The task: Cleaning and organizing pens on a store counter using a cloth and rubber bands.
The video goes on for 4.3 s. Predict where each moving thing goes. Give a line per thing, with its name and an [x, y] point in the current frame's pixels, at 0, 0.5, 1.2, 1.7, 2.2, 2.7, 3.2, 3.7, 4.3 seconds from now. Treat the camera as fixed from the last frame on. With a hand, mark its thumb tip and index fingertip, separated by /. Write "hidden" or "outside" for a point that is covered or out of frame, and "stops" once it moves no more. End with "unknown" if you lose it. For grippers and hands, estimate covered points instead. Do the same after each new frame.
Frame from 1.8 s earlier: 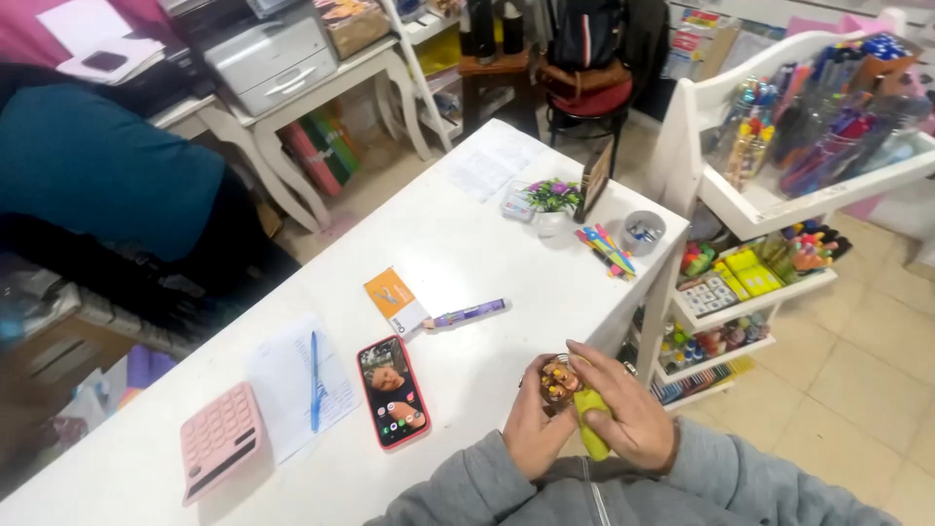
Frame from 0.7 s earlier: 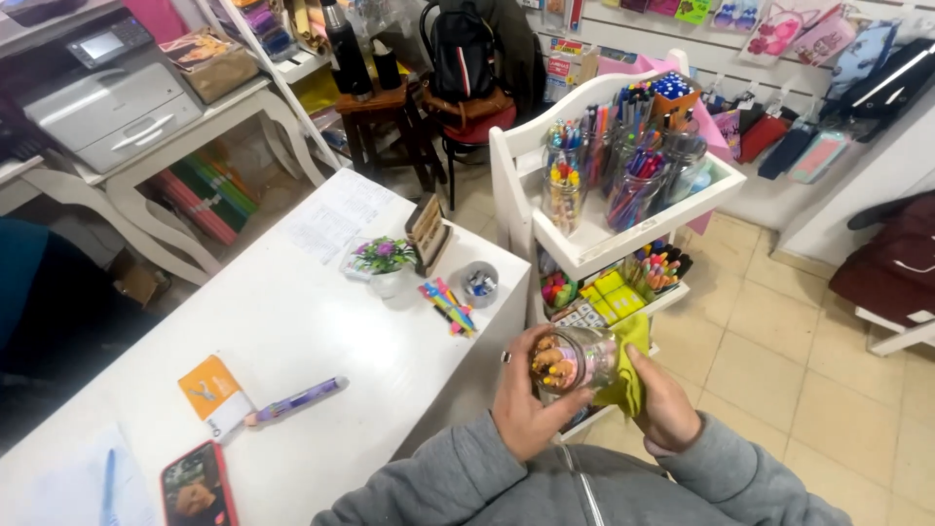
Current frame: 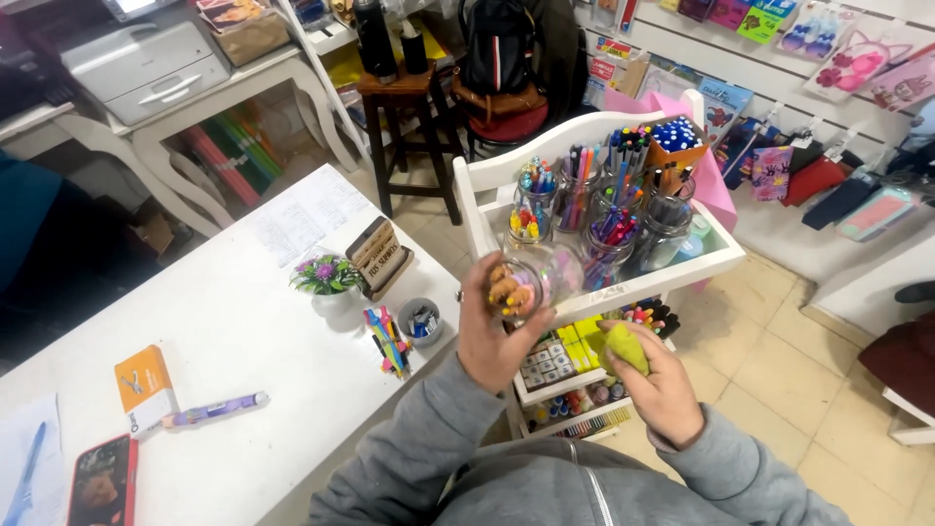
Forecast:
glass jar of orange-topped pens: [532, 282] [569, 196] [594, 203] [596, 222] [580, 234] stops
yellow-green cloth: [625, 348] [604, 310] [634, 298] [636, 293] [624, 288] [612, 325] [579, 331] [468, 376] [271, 445]
left hand: [549, 318]/[497, 256] [587, 223]/[550, 160] [614, 223]/[579, 174] [600, 242]/[576, 193] [586, 258]/[571, 188] [559, 278]/[518, 201] [514, 202]/[501, 186] [450, 387]/[446, 363] [268, 479]/[275, 464]
right hand: [616, 361]/[606, 329] [595, 322]/[588, 290] [608, 307]/[618, 280] [624, 293]/[635, 264] [630, 296]/[622, 261] [607, 330]/[603, 293] [566, 352]/[562, 312] [474, 389]/[463, 366] [274, 454]/[268, 430]

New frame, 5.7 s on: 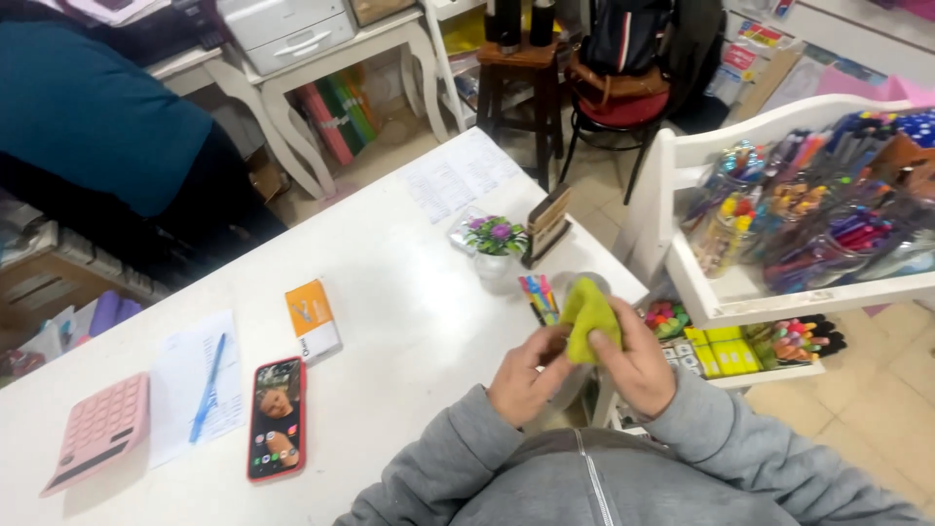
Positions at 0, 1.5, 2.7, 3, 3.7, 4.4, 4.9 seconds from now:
yellow-green cloth: [589, 319] [908, 176] [829, 156] [826, 161] [822, 161] [930, 120] [892, 141]
thick purple pen with pink topper: hidden [858, 152] [786, 149] [782, 154] [783, 152] [892, 90] [857, 112]
left hand: [566, 362]/[568, 329] [754, 230]/[740, 175] [751, 232]/[736, 192] [753, 224]/[743, 187] [748, 222]/[736, 188] [751, 214]/[760, 187] [727, 164]/[729, 147]
right hand: [607, 320]/[601, 296] [910, 144]/[928, 116] [811, 130]/[803, 115] [807, 135]/[796, 118] [808, 137]/[797, 123] outside [891, 109]/[899, 83]

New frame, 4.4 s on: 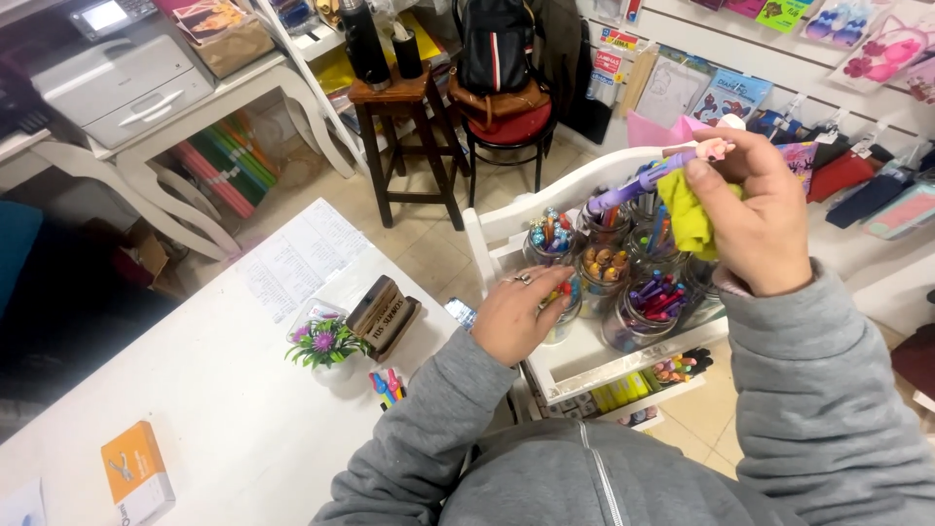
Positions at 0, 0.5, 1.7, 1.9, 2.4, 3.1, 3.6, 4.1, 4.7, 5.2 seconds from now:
yellow-green cloth: [690, 209] [667, 226] [598, 253] [598, 260] [586, 273] [631, 254] [659, 280] [631, 391] [468, 515] outside
thick purple pen with pink topper: [654, 175] [634, 194] [563, 229] [563, 233] [563, 235] [563, 238] [563, 238] hidden hidden hidden
bunch of colorful pens: [387, 386] [387, 386] [387, 386] [387, 386] [387, 386] [387, 386] [387, 386] [387, 386] [387, 386] [372, 462]
left hand: [565, 300]/[569, 271] [536, 248]/[535, 229] [546, 242]/[548, 228] [547, 239]/[546, 218] [548, 250]/[543, 219] [553, 251]/[541, 214] [528, 267]/[522, 236] [553, 360]/[540, 325] outside [355, 510]/[348, 478]
right hand: [692, 169]/[698, 136] [658, 194]/[662, 165] [572, 218]/[568, 191] [569, 233]/[561, 212] [564, 248]/[567, 234] [610, 231]/[610, 211] [649, 252]/[648, 235] [636, 359]/[633, 347] [437, 504]/[430, 488] outside/[383, 486]

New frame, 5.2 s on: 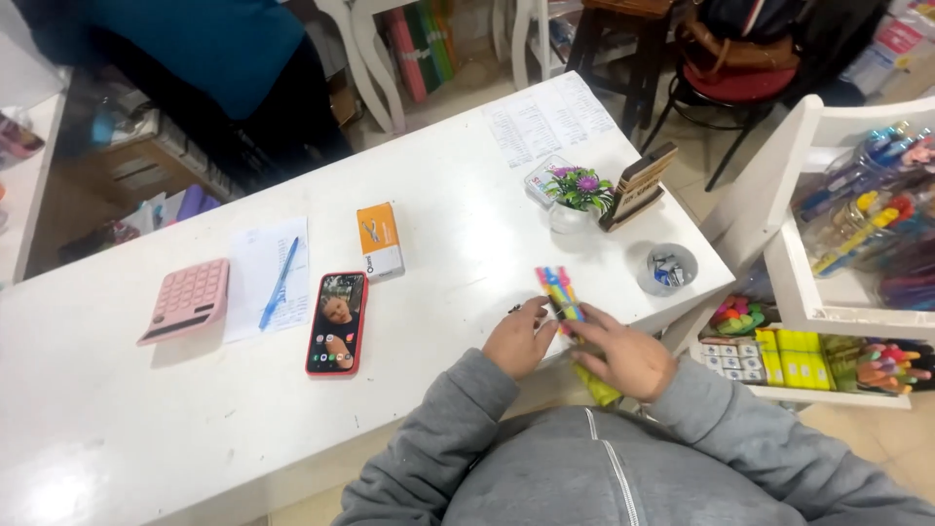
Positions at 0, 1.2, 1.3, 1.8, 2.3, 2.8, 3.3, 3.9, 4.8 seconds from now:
yellow-green cloth: [596, 383] [570, 317] [571, 310] [584, 303] [570, 317] [596, 304] [614, 295] [623, 281] [544, 323]
bunch of colorful pens: [561, 300] [547, 278] [549, 274] [562, 258] [526, 246] [542, 281] [543, 294] [536, 288] [487, 284]
left hand: [552, 323]/[545, 300] [551, 309]/[540, 282] [550, 300]/[540, 276] [555, 285]/[547, 262] [526, 269]/[510, 250] [557, 310]/[522, 242] [547, 316]/[527, 289] [535, 305]/[514, 290] [500, 311]/[486, 282]
right hand: [580, 354]/[572, 318] [553, 295]/[560, 286] [557, 291]/[565, 281] [580, 281]/[580, 275] [557, 298]/[556, 280] [564, 268]/[552, 254] [585, 293]/[576, 290] [593, 248]/[580, 247] [519, 306]/[516, 295]

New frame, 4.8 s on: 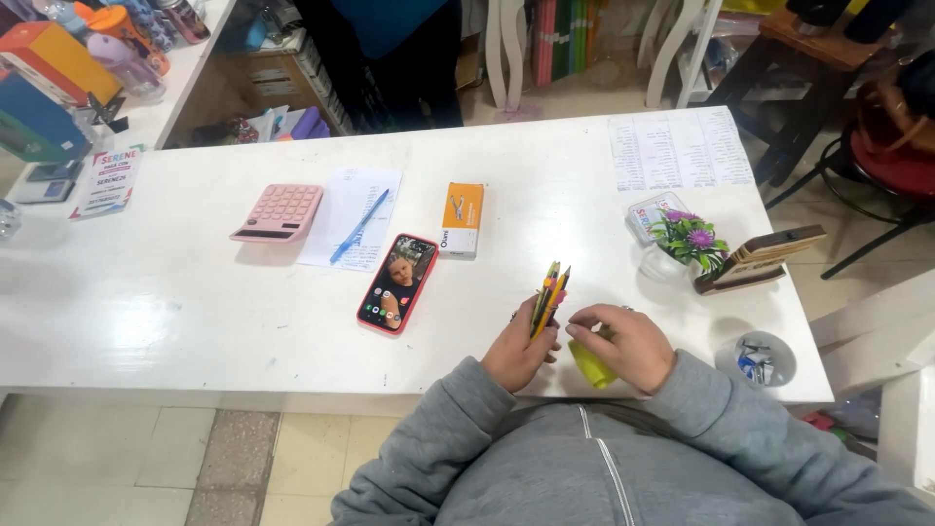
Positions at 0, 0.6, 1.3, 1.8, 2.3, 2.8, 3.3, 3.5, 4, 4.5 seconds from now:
yellow-green cloth: [592, 361] [531, 353] [518, 373] [571, 340] [560, 360] [565, 357] [572, 361] [571, 359] [582, 324] [551, 354]
bunch of colorful pens: [548, 300] [504, 312] [490, 292] [511, 324] [508, 356] [510, 331] [518, 363] [524, 368] [510, 316] [527, 306]
left hand: [552, 331]/[548, 297] [505, 322]/[517, 306] [481, 288]/[491, 297] [498, 325]/[514, 305] [509, 383]/[515, 345] [492, 326]/[500, 313] [492, 350]/[507, 338] [502, 354]/[513, 345] [487, 307]/[499, 301] [506, 312]/[509, 294]
right hand: [573, 334]/[573, 322] [516, 325]/[517, 308] [508, 347]/[509, 335] [564, 314]/[568, 304] [520, 330]/[518, 324] [530, 335]/[524, 322] [526, 326]/[519, 322] [521, 334]/[513, 327] [557, 284]/[548, 284] [530, 306]/[522, 306]

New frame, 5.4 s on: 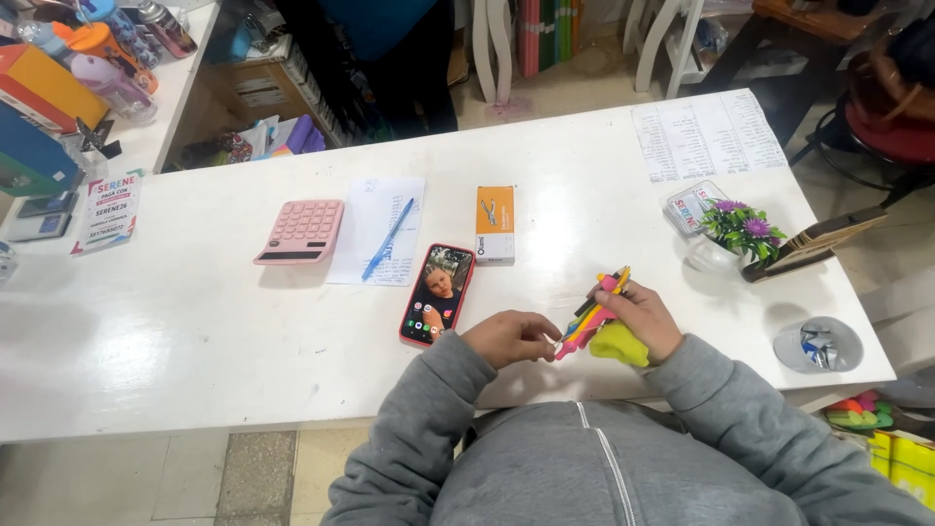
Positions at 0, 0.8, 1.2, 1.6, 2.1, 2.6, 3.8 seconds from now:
bunch of colorful pens: [593, 311] [600, 304] [613, 292] [598, 306] [596, 295] [592, 302] [587, 334]
thin rubber band: [557, 348] [572, 294] [573, 327] [560, 312] hidden hidden hidden
left hand: [551, 351]/[558, 338] [514, 285]/[512, 272] [556, 322]/[559, 312] [550, 307]/[551, 298] [575, 339]/[583, 334] [558, 328]/[578, 303] [583, 324]/[587, 307]
right hand: [605, 295]/[594, 294] [611, 301]/[602, 293] [634, 282]/[620, 277] [625, 284]/[607, 286] [621, 278]/[604, 277] [611, 279]/[592, 291] [599, 311]/[595, 297]

